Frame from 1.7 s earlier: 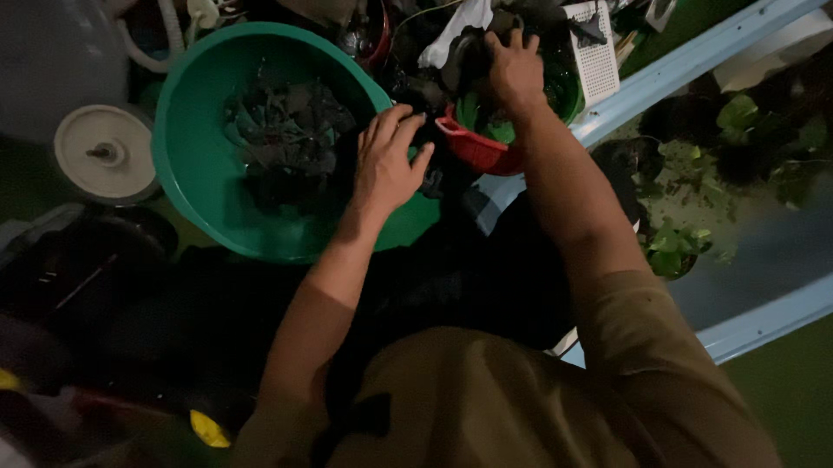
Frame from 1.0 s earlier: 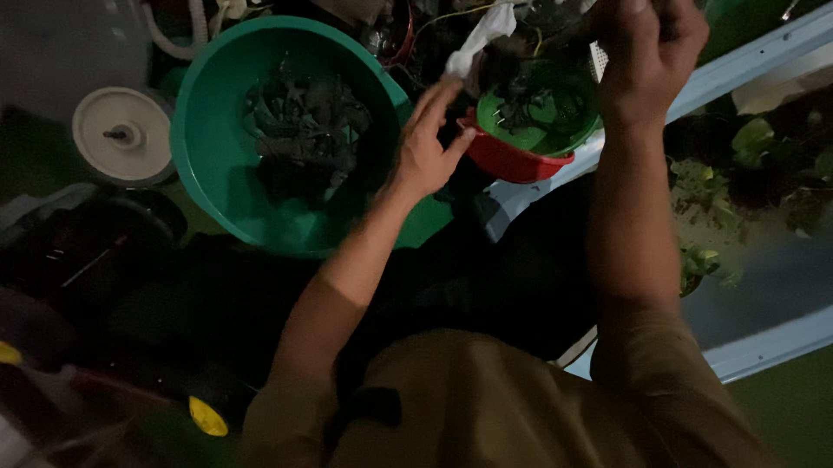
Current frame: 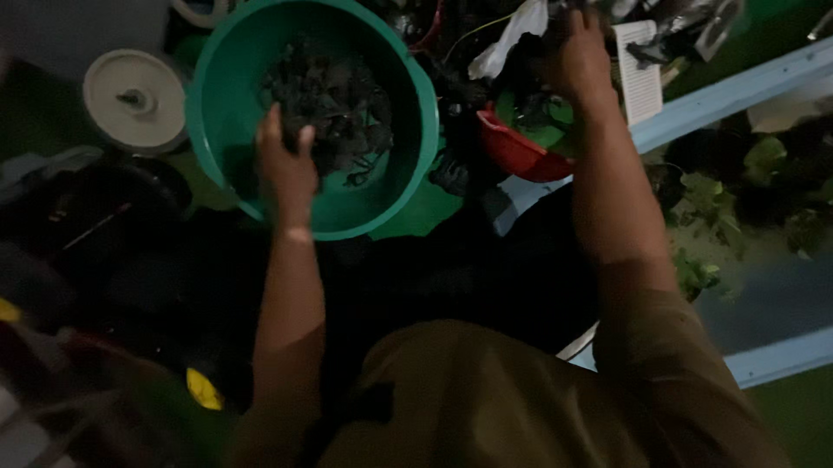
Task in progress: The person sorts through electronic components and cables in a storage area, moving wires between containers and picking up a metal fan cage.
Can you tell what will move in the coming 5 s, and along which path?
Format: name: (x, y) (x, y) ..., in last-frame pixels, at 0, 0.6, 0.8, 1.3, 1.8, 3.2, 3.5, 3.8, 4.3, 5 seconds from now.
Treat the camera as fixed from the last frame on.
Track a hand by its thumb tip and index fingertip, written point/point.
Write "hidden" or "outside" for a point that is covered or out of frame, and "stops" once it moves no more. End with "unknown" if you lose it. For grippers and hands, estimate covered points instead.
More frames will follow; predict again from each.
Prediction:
white plastic bag: (512, 36) (512, 36) (512, 36) hidden hidden hidden hidden hidden hidden outside
tangled thin black cable: hidden hidden hidden hidden hidden (386, 87) (433, 102) (444, 99) (433, 100) (443, 74)
dark gray power adapter: hidden (514, 56) (519, 62) (601, 32) (588, 40) hidden hidden hidden hidden hidden
left hand: (313, 120)/(276, 101) (418, 124)/(412, 102) (460, 130)/(456, 112) (497, 119)/(491, 79) (489, 123)/(466, 69) (382, 96)/(381, 96) (432, 102)/(431, 99) (439, 109)/(440, 106) (429, 110)/(430, 108) (437, 64)/(443, 73)
right hand: (532, 63)/(556, 21) (535, 62)/(526, 32) (527, 86)/(531, 37) (600, 61)/(601, 31) (597, 51)/(573, 13) (562, 26)/(568, 13) unknown

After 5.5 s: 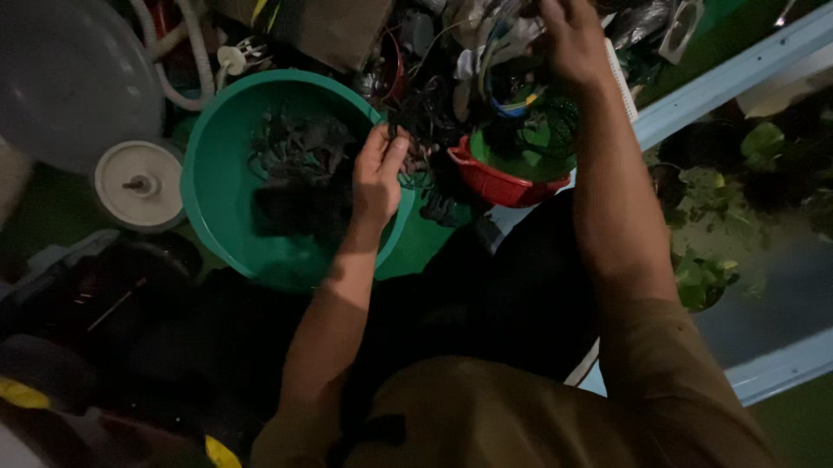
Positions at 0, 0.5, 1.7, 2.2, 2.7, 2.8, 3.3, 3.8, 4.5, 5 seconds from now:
white plastic bag: hidden hidden (530, 71) (480, 37) (435, 96) stops
coil of blue, yellow and black wires: (510, 72) hidden (490, 105) (459, 149) (391, 135) (394, 154) (369, 206) (413, 196) (394, 196) (369, 335)
tangled thin black cable: (409, 140) (379, 143) (497, 135) (429, 148) (323, 136) (339, 156) (319, 204) (368, 187) (351, 193) hidden
clear bag of small white balls: hidden (496, 23) (510, 27) (510, 27) (476, 4) (477, 5) (480, 12) (481, 16) (500, 23) (500, 23)
left hand: (398, 133)/(405, 139) (364, 137)/(373, 137) (469, 139)/(471, 122) (407, 125)/(416, 121) (303, 114)/(315, 131) (314, 128)/(322, 156) (298, 191)/(311, 180) (357, 180)/(359, 190) (339, 178)/(347, 180) (269, 390)/(298, 284)
right hand: (548, 10)/outside (514, 52)/(514, 25) (531, 43)/(529, 30) (492, 80)/(484, 31) (491, 41)/(485, 10) outside outside outside unknown

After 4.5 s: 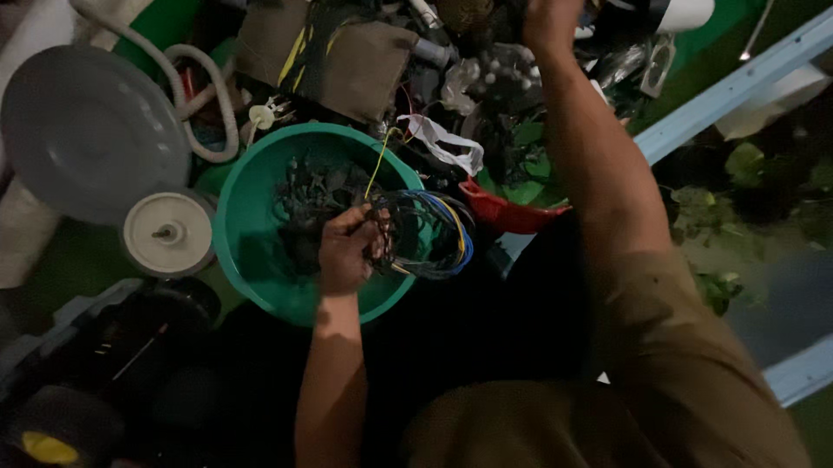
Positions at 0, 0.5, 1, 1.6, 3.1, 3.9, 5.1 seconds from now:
coil of blue, yellow and black wires: (423, 234) (466, 357) hidden (447, 273) hidden hidden hidden
tangled thin black cable: (384, 234) hidden hidden (414, 254) hidden hidden hidden
left hand: (372, 221)/(380, 222) (383, 403)/(396, 309) unknown

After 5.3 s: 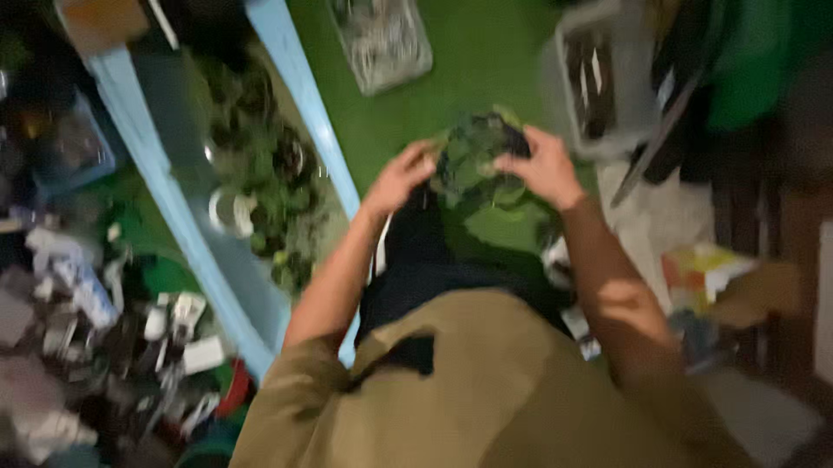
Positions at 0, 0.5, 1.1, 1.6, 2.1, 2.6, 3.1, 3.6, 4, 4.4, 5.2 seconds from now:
coil of blue, yellow and black wires: (479, 156) outside outside outside outside outside hidden hidden hidden hidden hidden
small coil of black cable: (484, 156) outside outside outside hidden hidden hidden hidden hidden hidden hidden
left hand: (435, 160)/(437, 135) outside outside outside outside (509, 290)/(504, 313) (499, 385)/(508, 382) outside outside outside (237, 435)/(232, 432)
right hand: (494, 161)/(502, 137) outside outside outside outside (402, 212)/(399, 215) (334, 394)/(335, 394) outside outside outside (223, 374)/(202, 370)

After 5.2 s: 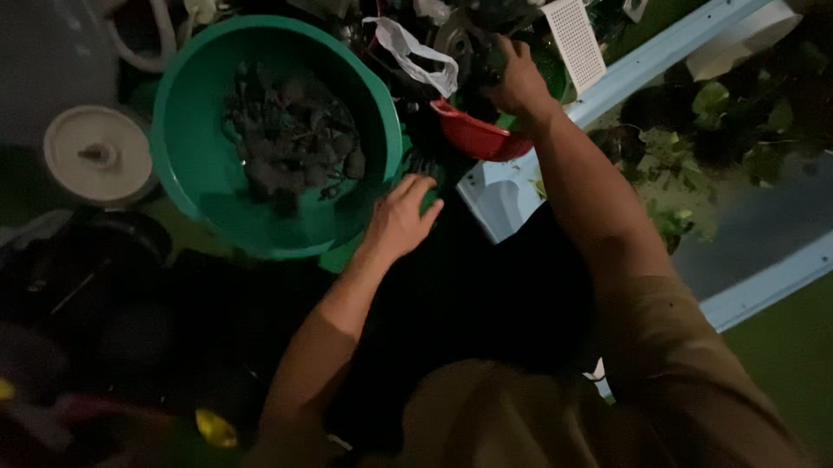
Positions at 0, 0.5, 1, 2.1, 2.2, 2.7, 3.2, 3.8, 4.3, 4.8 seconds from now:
small green basket: (521, 81) (521, 81) (521, 81) (511, 113) (506, 126) (486, 131) (464, 153) (488, 130) stops
small red basket: (482, 137) (446, 128) (460, 125) (453, 94) (455, 91) (432, 120) stops
black power adapter with cord: (487, 62) (477, 90) (487, 72) (493, 102) (488, 112) (508, 133) (287, 178) hidden hidden hidden
left hand: (438, 199)/(431, 179) (453, 144)/(432, 143) (460, 137)/(446, 122) (463, 138)/(446, 105) (454, 141)/(437, 111) (446, 158)/(439, 147) (256, 180)/(252, 169) (334, 172)/(326, 157) (459, 178)/(447, 149) (416, 179)/(401, 148)
right hand: (484, 88)/(496, 34) (459, 117)/(481, 72) (497, 84)/(495, 16) (506, 102)/(496, 64) (502, 115)/(487, 86) (508, 151)/(532, 129) (332, 187)/(309, 186) (505, 96)/(510, 76) (476, 117)/(474, 93) (475, 112)/(474, 93)

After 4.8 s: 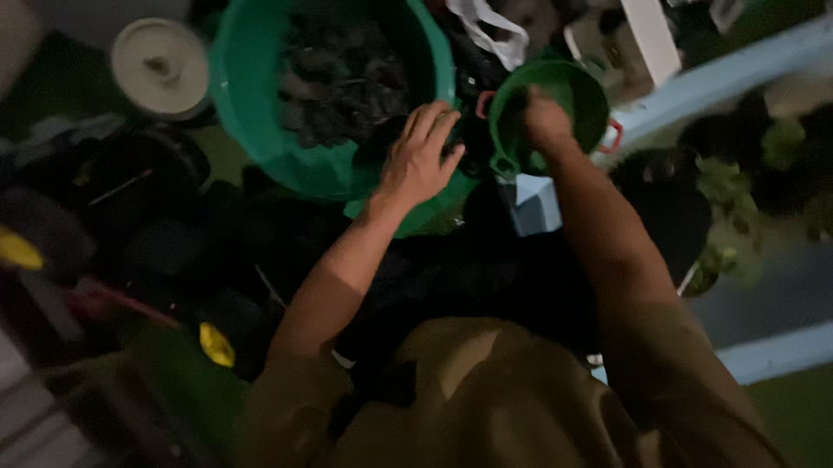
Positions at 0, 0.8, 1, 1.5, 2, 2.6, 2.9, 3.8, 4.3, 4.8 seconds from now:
left hand: (459, 147)/(452, 113) (310, 113)/(275, 83) (308, 116)/(275, 89) (307, 118)/(277, 95) (225, 165)/(189, 156) (377, 152)/(360, 141) (329, 161)/(286, 153) (347, 152)/(299, 141) (376, 159)/(343, 137) (378, 151)/(350, 133)
right hand: (530, 106)/(533, 87) (479, 60)/(474, 28) (462, 70)/(475, 42) (376, 95)/(367, 35) (467, 60)/(466, 53) outside outside (558, 6)/(562, 9) outside outside

